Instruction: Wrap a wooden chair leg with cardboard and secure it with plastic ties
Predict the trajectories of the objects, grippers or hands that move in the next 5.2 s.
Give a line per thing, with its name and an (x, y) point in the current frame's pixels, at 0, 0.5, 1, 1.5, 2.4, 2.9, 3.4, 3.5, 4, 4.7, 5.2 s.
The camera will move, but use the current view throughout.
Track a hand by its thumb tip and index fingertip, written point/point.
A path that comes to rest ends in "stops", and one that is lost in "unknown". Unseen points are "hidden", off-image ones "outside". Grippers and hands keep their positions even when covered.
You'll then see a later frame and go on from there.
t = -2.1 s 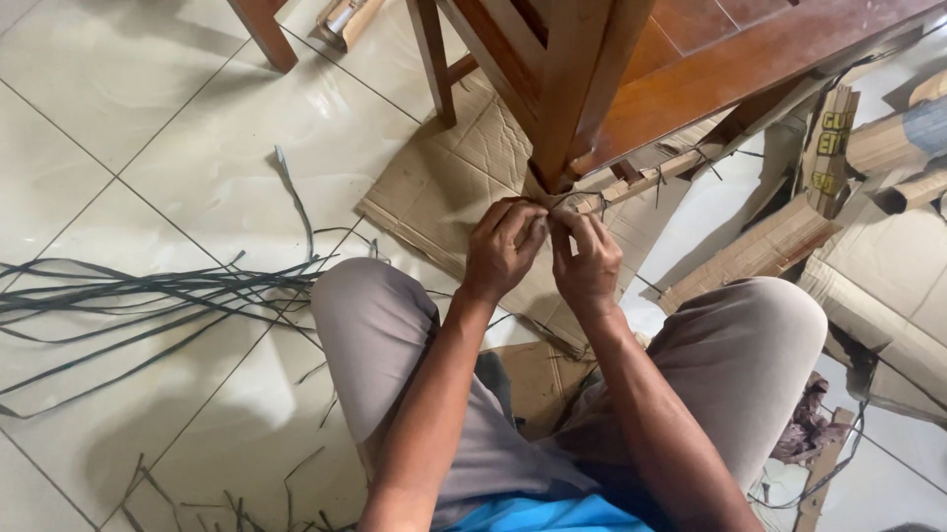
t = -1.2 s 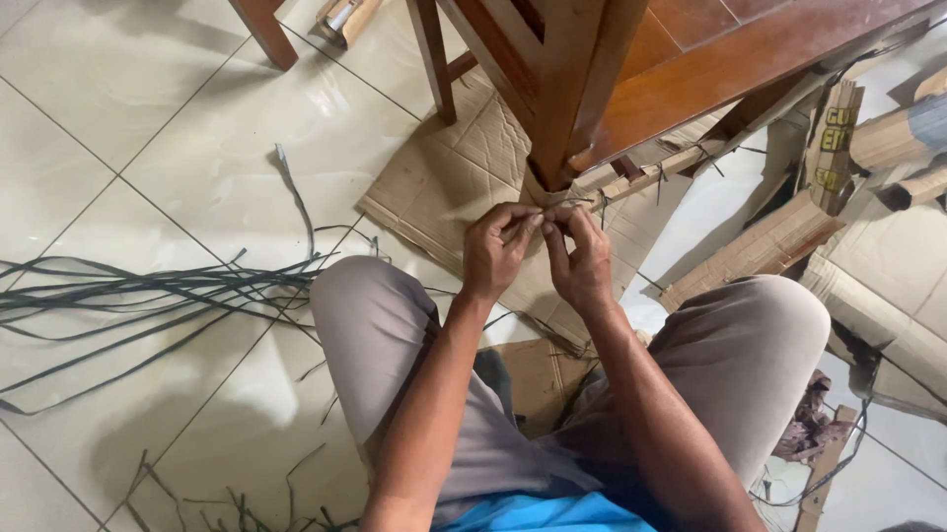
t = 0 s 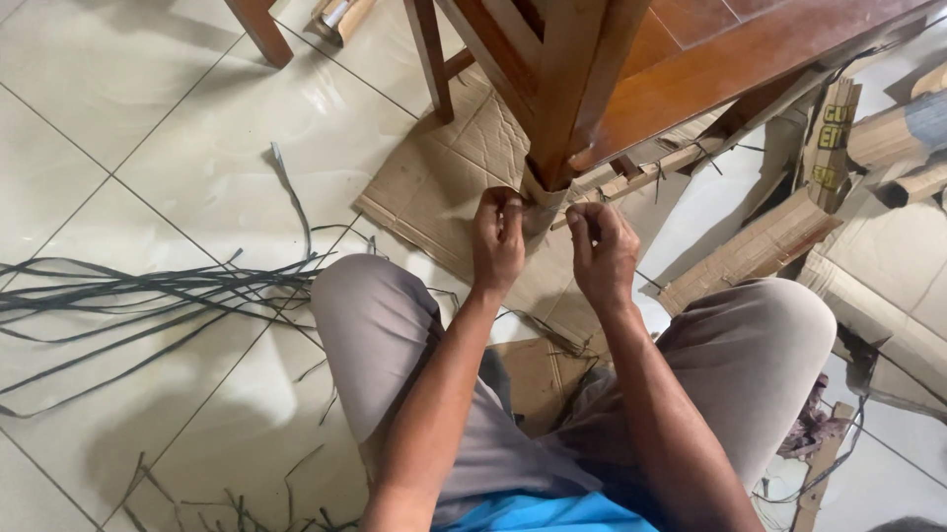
dark plastic tie strip: hidden hidden hidden hidden (424, 289) (418, 265) (449, 252) (458, 258) (488, 271) (532, 244) (551, 216)
bent dark plastic tie strip: hidden hidden hidden hidden (354, 283) (354, 283) (354, 283) (354, 283) (408, 236) (423, 212) (423, 212)
left hand: (515, 200)/(521, 203) (537, 206)/(533, 208) (537, 195)/(531, 199) (505, 195)/(502, 191) (455, 295)/(446, 278) (440, 270)/(427, 262) (464, 250)/(453, 255) (464, 247)/(448, 253) (440, 241)/(429, 248) (495, 225)/(490, 226) (514, 176)/(536, 192)
right hand: (573, 212)/(576, 217) (567, 219)/(572, 219) (578, 219)/(579, 220) (580, 218)/(575, 226) (473, 308)/(474, 304) (482, 300)/(481, 296) (478, 278)/(474, 267) (486, 288)/(480, 286) (545, 294)/(546, 289) (570, 238)/(570, 250) (575, 194)/(572, 207)

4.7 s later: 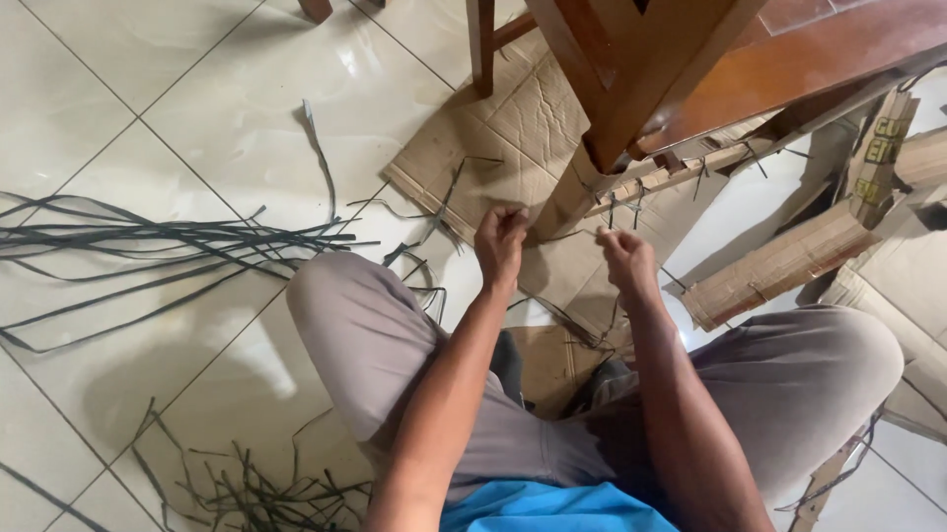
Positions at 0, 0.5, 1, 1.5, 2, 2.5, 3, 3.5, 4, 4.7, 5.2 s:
dark plastic tie strip: (562, 235) (585, 207) (573, 217) (572, 220) (569, 224) (560, 223) (552, 231) (545, 245) (547, 246) (549, 236) (554, 235)
left hand: (526, 211)/(521, 212) (549, 162)/(571, 181) (561, 163)/(570, 167) (554, 169)/(565, 170) (554, 174)/(556, 176) (538, 210)/(534, 209) (550, 226)/(548, 223) (546, 241)/(542, 240) (548, 244)/(546, 238) (544, 249)/(551, 239) (553, 244)/(555, 236)
right hand: (602, 231)/(600, 244) (612, 187)/(607, 199) (592, 184)/(583, 195) (586, 187)/(582, 190) (580, 190)/(573, 193) (591, 211)/(588, 218) (556, 246)/(556, 240) (537, 265)/(539, 266) (550, 264)/(546, 262) (548, 229)/(548, 237) (557, 243)/(556, 240)

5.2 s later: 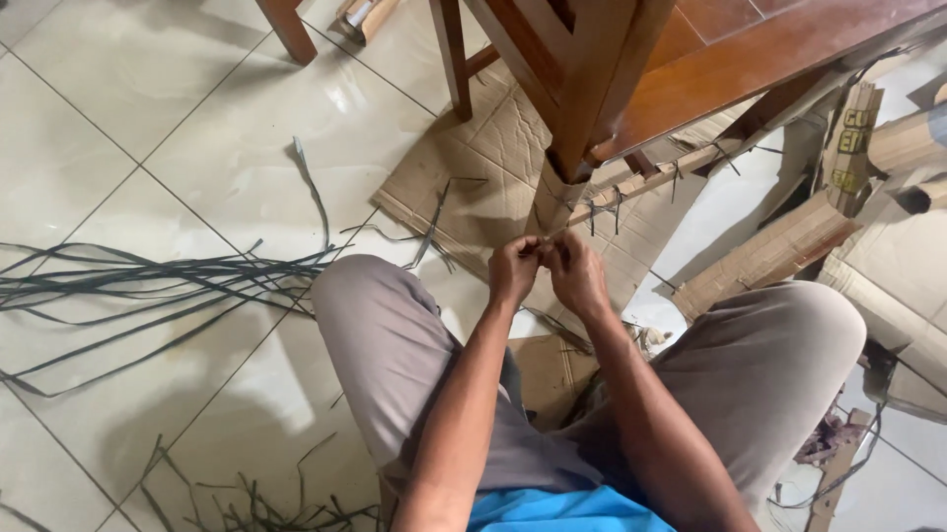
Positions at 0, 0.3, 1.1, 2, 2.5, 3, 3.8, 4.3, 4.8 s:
left hand: (544, 251)/(546, 244) (547, 243)/(546, 245) (546, 241)/(545, 242) (535, 223)/(544, 237) (548, 236)/(553, 229) (544, 245)/(549, 239) (528, 234)/(531, 233) (534, 249)/(545, 244) (531, 243)/(536, 245)
right hand: (547, 251)/(546, 247) (563, 272)/(559, 263) (553, 259)/(550, 254) (549, 244)/(549, 247) (553, 241)/(547, 242) (556, 244)/(552, 236) (564, 252)/(556, 241) (563, 245)/(562, 245) (568, 241)/(568, 237)

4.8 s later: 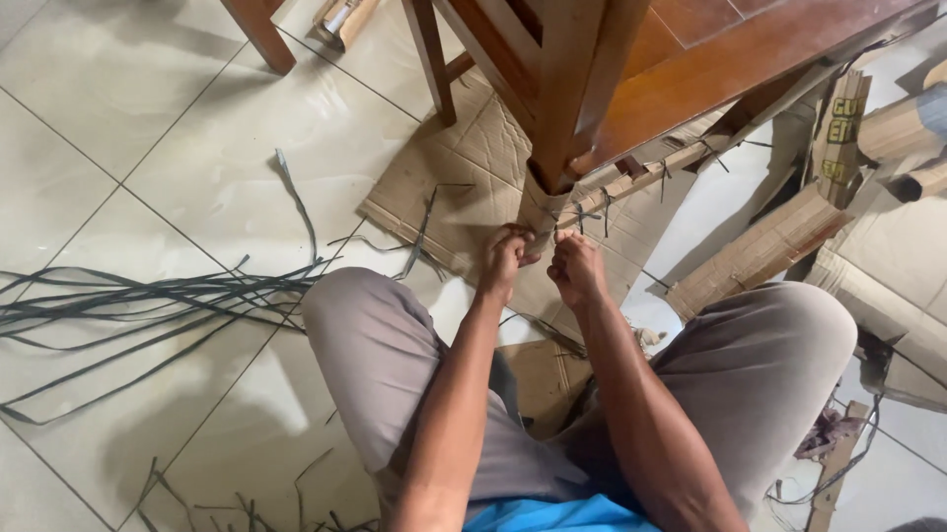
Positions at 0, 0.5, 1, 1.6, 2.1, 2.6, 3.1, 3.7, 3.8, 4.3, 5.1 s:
left hand: (523, 244)/(528, 245) (526, 246)/(537, 227) (540, 247)/(540, 237) (538, 254)/(545, 252) (526, 253)/(535, 246) (523, 251)/(528, 248) (508, 218)/(535, 233) (539, 228)/(533, 226) (540, 227)/(534, 228) (538, 228)/(538, 231) (537, 226)/(538, 236)
right hand: (560, 241)/(559, 237) (559, 246)/(549, 245) (537, 251)/(538, 245) (539, 240)/(546, 240) stops

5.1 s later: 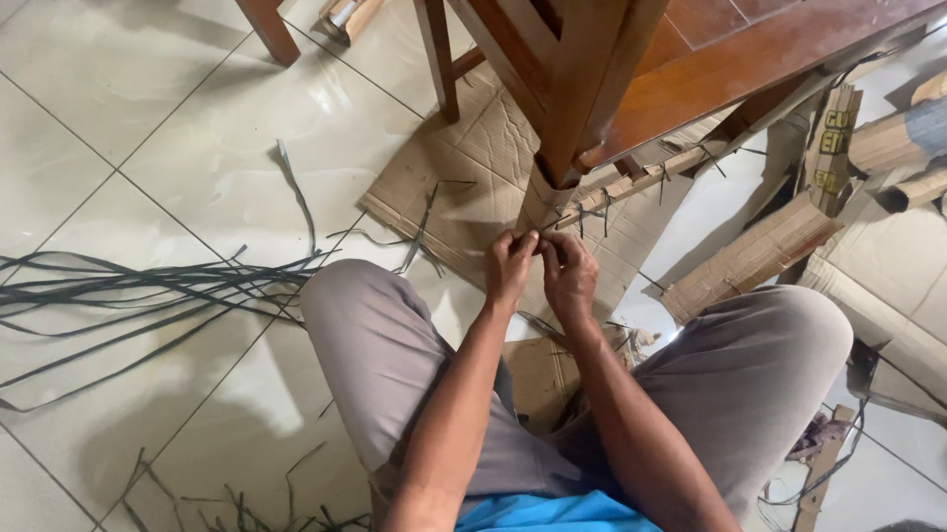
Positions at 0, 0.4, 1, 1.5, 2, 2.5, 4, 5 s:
bent dark plastic tie strip: (428, 213) (428, 213) (428, 213) (428, 213) (428, 213) (428, 213) (428, 213) (504, 292)
left hand: (536, 233)/(537, 243) (537, 246)/(536, 235) (523, 232)/(520, 233) (532, 232)/(524, 230) (524, 229)/(521, 227) (535, 243)/(532, 241) (453, 286)/(443, 278) (514, 323)/(512, 320)
right hand: (540, 244)/(542, 241) (544, 243)/(541, 242) (555, 242)/(555, 239) (551, 249)/(552, 248) (544, 259)/(540, 261) (569, 242)/(564, 248) (486, 285)/(485, 290) (517, 265)/(518, 267)

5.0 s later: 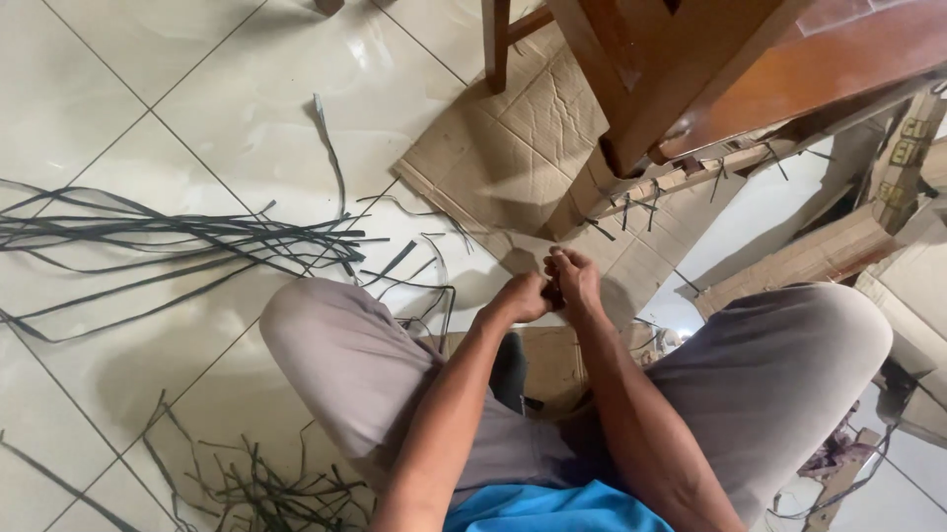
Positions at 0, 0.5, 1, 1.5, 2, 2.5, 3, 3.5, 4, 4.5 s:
bent dark plastic tie strip: (545, 278) (604, 265) (608, 242) (595, 222) (595, 226) (601, 223) (596, 227) (600, 226) stops
left hand: (546, 309)/(543, 306) (569, 266)/(569, 269) (555, 201)/(568, 201) (567, 195)/(578, 201) (558, 211)/(557, 211) (576, 228)/(569, 227) (586, 230)/(581, 232) (580, 245)/(581, 241) (578, 260)/(587, 252) (576, 246)/(585, 241)
right hand: (555, 251)/(554, 252) (628, 252)/(621, 255) (635, 251)/(632, 254) (599, 225)/(593, 235) (607, 223)/(600, 223) (615, 235)/(609, 239) (585, 258)/(580, 251) (603, 238)/(599, 236) (592, 241)/(591, 236) (594, 244)/(590, 237)

